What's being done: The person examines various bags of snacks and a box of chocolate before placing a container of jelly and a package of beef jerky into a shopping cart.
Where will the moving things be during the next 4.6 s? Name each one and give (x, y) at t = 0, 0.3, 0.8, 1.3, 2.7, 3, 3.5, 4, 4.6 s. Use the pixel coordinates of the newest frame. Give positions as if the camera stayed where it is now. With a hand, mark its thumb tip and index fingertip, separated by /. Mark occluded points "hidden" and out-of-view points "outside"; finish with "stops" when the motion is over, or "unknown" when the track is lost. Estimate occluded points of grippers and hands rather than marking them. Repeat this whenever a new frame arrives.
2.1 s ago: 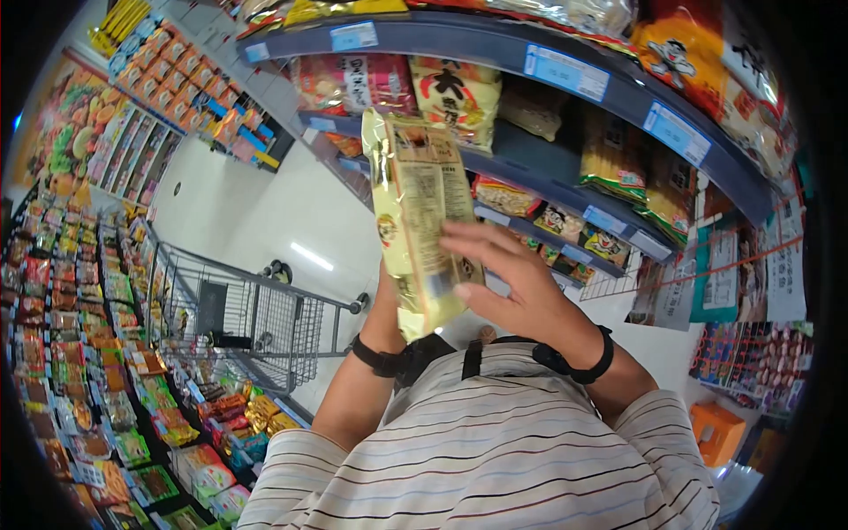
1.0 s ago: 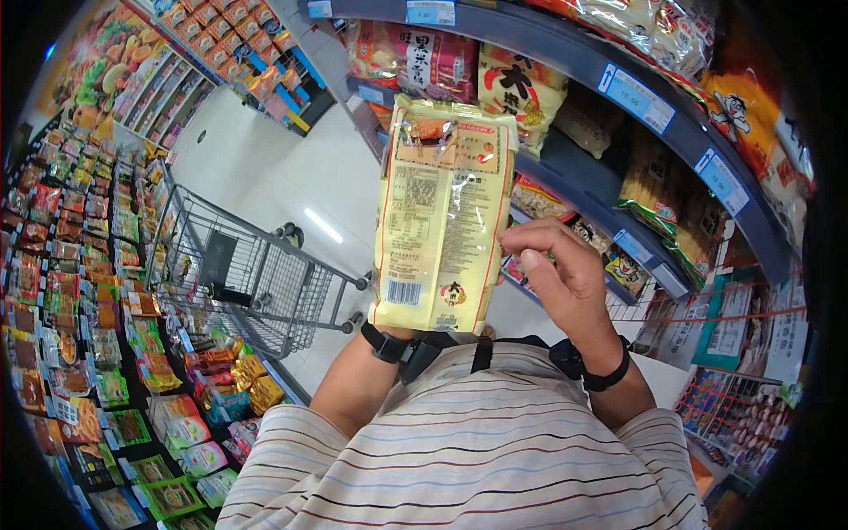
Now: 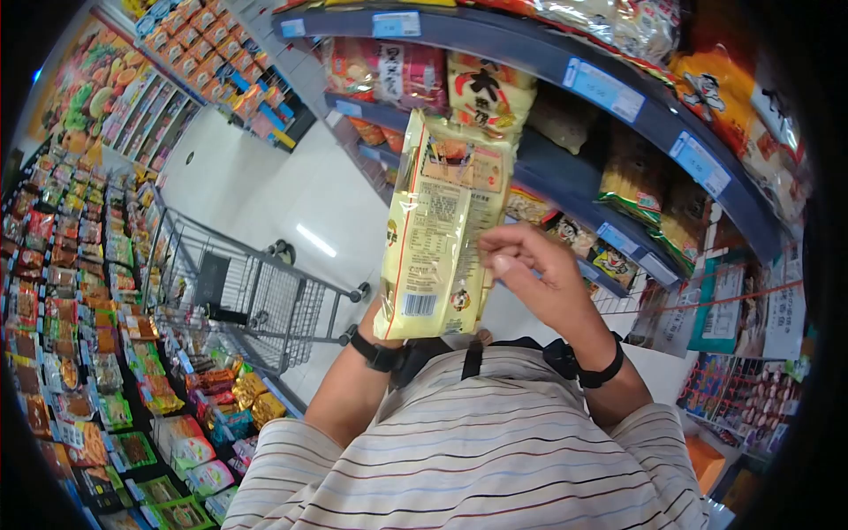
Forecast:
pale yellow rice cracker bag: (444, 225) (485, 228) (561, 231) (588, 188) (584, 146) stops
left hand: (406, 236)/(456, 231) (463, 212)/(478, 206) (533, 221)/(511, 184) (567, 187)/(559, 173) (567, 124)/(566, 119) (565, 135)/(564, 126) (568, 144)/(560, 125) (568, 160)/(556, 131) (546, 182)/(526, 143)
right hand: (494, 265)/(486, 241) (512, 273)/(508, 229) (581, 252)/(573, 226) (615, 206)/(608, 186) (618, 140)/(615, 131) (611, 156)/(600, 155) (626, 121)/(627, 112) (620, 129)/(614, 116) (621, 137)/(616, 121)

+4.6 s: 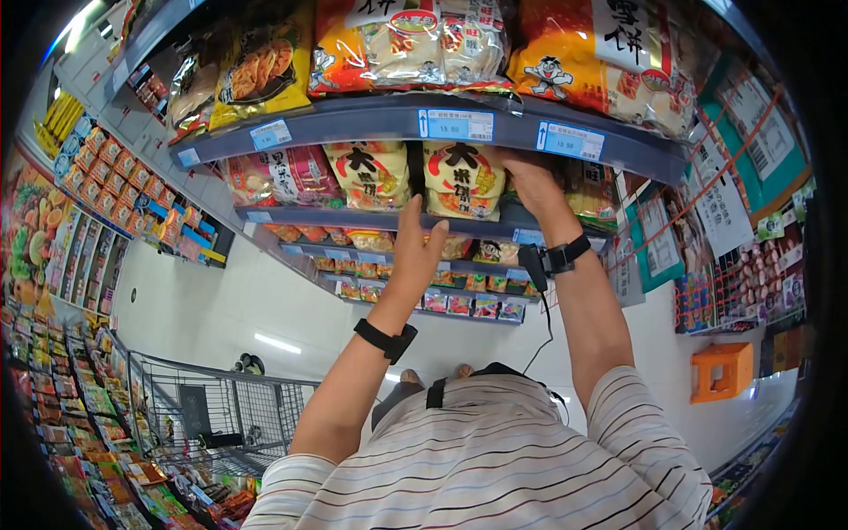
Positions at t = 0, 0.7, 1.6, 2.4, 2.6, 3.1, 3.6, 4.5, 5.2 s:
left hand: (442, 223)/(415, 196) (437, 248)/(415, 223) (430, 258)/(411, 236) (409, 312)/(399, 299) (391, 326)/(382, 312) (326, 424)/(325, 413) (319, 525)/(315, 515) outside outside
right hand: (494, 152)/(486, 139) (483, 160)/(475, 153) (513, 180)/(512, 182) (492, 127)/(476, 81) (483, 116)/(472, 79) (477, 101)/(474, 67) (240, 388)/(221, 371) (281, 458)/(266, 450) (268, 456)/(256, 454)

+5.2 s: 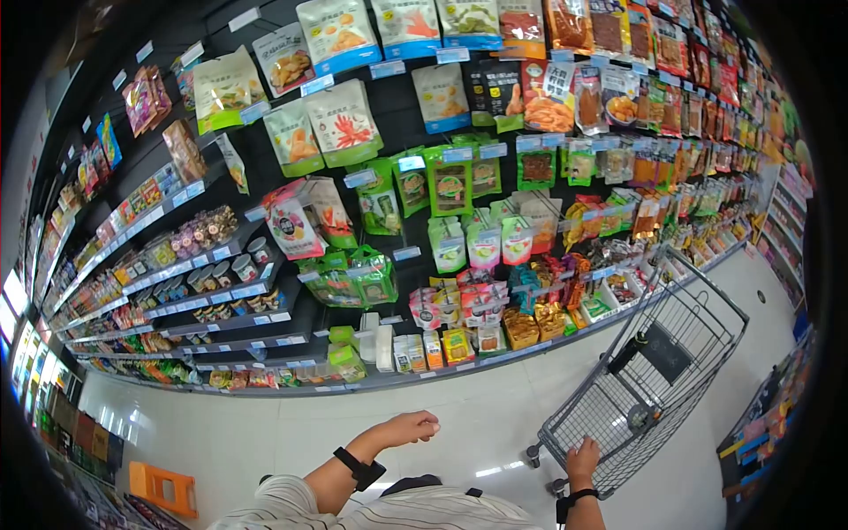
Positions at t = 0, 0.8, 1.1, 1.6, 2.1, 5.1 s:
grey wire shopping cart: (643, 384) (633, 384) (622, 382) (609, 383) (597, 381) (452, 331)
left hand: (438, 428)/(437, 424) (418, 419)/(420, 422) (388, 397)/(391, 400) (342, 369)/(347, 376) (334, 362)/(340, 369) (225, 353)/(230, 362)
right hand: (575, 447)/(587, 438) (552, 456)/(555, 455) (538, 454)/(543, 453) (516, 445)/(519, 444) (503, 441)/(505, 442) (404, 405)/(410, 409)

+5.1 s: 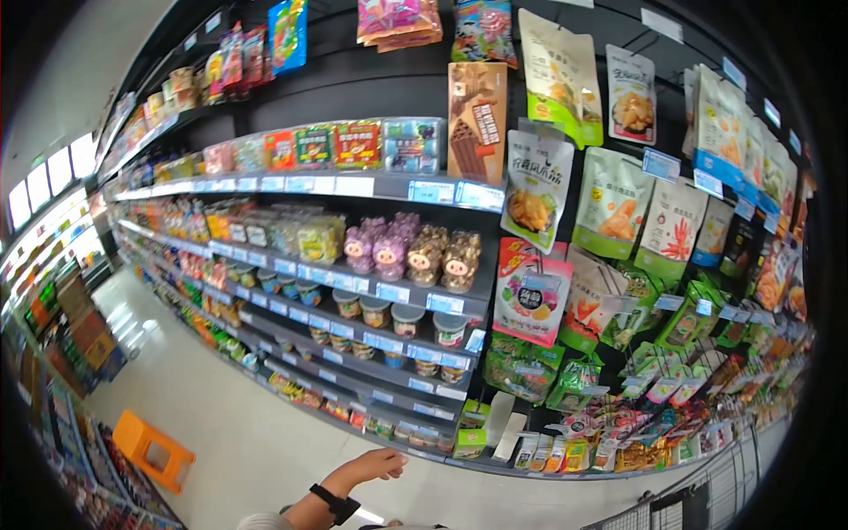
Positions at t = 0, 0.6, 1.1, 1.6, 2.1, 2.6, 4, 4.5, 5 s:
brown chocolate wafer stick box: (477, 123) (477, 123) (479, 123) (479, 122) (483, 117) (467, 109) (517, 354) (524, 361) (512, 372)
left hand: (402, 455)/(398, 462) (387, 438)/(389, 444) (366, 418)/(368, 425) (352, 408)/(356, 415) (351, 411)/(353, 419) (354, 415)/(354, 425) (458, 380)/(469, 358) (474, 387)/(483, 357) (484, 388)/(494, 379)
right hand: outside (549, 248)/(552, 226) (476, 151)/(492, 145) (468, 138)/(471, 138) (467, 134)/(474, 127) (458, 142)/(487, 108) (539, 386)/(493, 353) (517, 383)/(508, 372) (533, 392)/(517, 384)

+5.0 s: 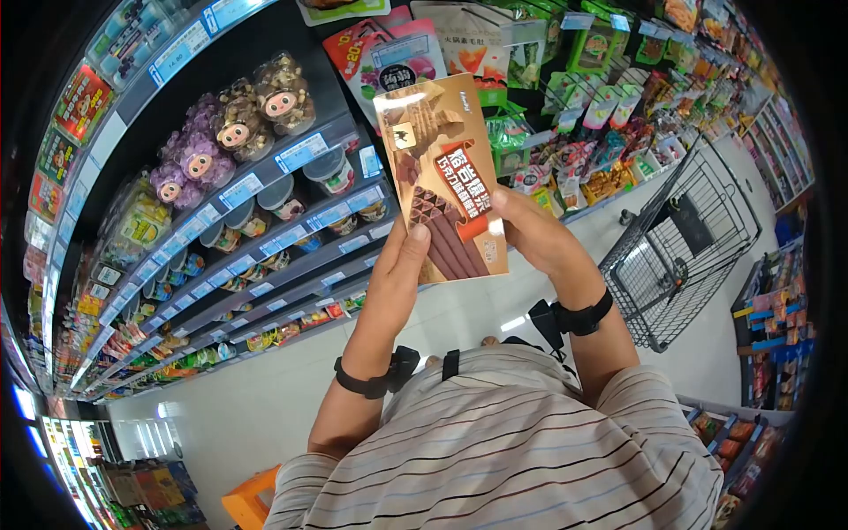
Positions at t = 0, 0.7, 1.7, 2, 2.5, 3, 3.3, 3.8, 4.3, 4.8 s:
brown chocolate wafer stick box: (443, 179) (455, 200) (451, 198) (452, 196) (460, 197) (473, 195) (458, 203) (427, 215) (437, 214) (452, 195)
left hand: (422, 226)/(424, 200) (469, 248)/(467, 223) (467, 244)/(465, 221) (466, 239)/(467, 218) (471, 238)/(472, 216) (470, 227)/(466, 208) (418, 223)/(452, 189) (444, 219)/(466, 195) (434, 213)/(481, 185) (423, 215)/(439, 185)
right hand: (491, 190)/(458, 187) (505, 163)/(474, 196) (502, 160)/(468, 188) (505, 158)/(469, 193) (515, 162)/(478, 188) (531, 177)/(490, 180) (519, 250)/(506, 182) (545, 274)/(515, 228) (550, 297)/(518, 275) (545, 243)/(518, 200)

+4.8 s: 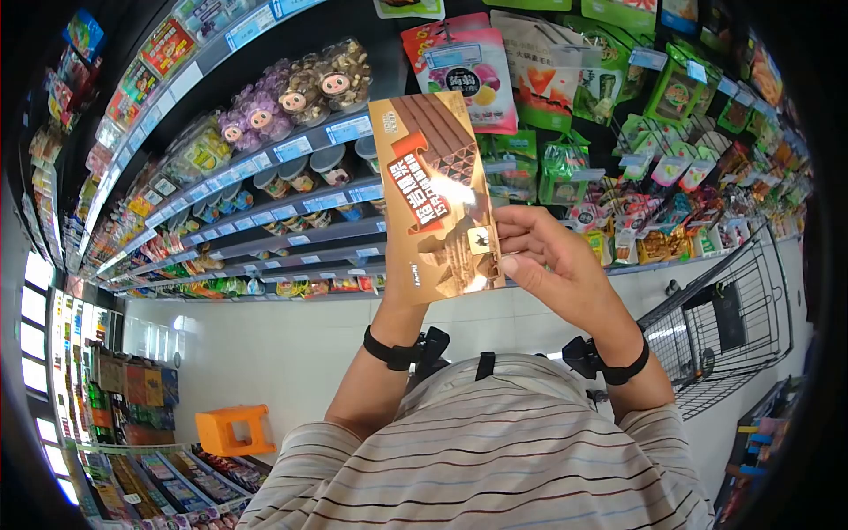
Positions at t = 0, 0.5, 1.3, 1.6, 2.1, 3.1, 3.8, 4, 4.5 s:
brown chocolate wafer stick box: (437, 196) (433, 171) (380, 46) outside outside outside outside outside outside
left hand: (413, 208)/(441, 186) (418, 184)/(397, 153) (373, 143)/(359, 97) (306, 87)/(297, 42) outside outside outside outside outside
right hand: (504, 264)/(495, 216) (482, 268)/(488, 188) (462, 154)/(452, 68) (373, 29)/outside outside outside outside outside outside

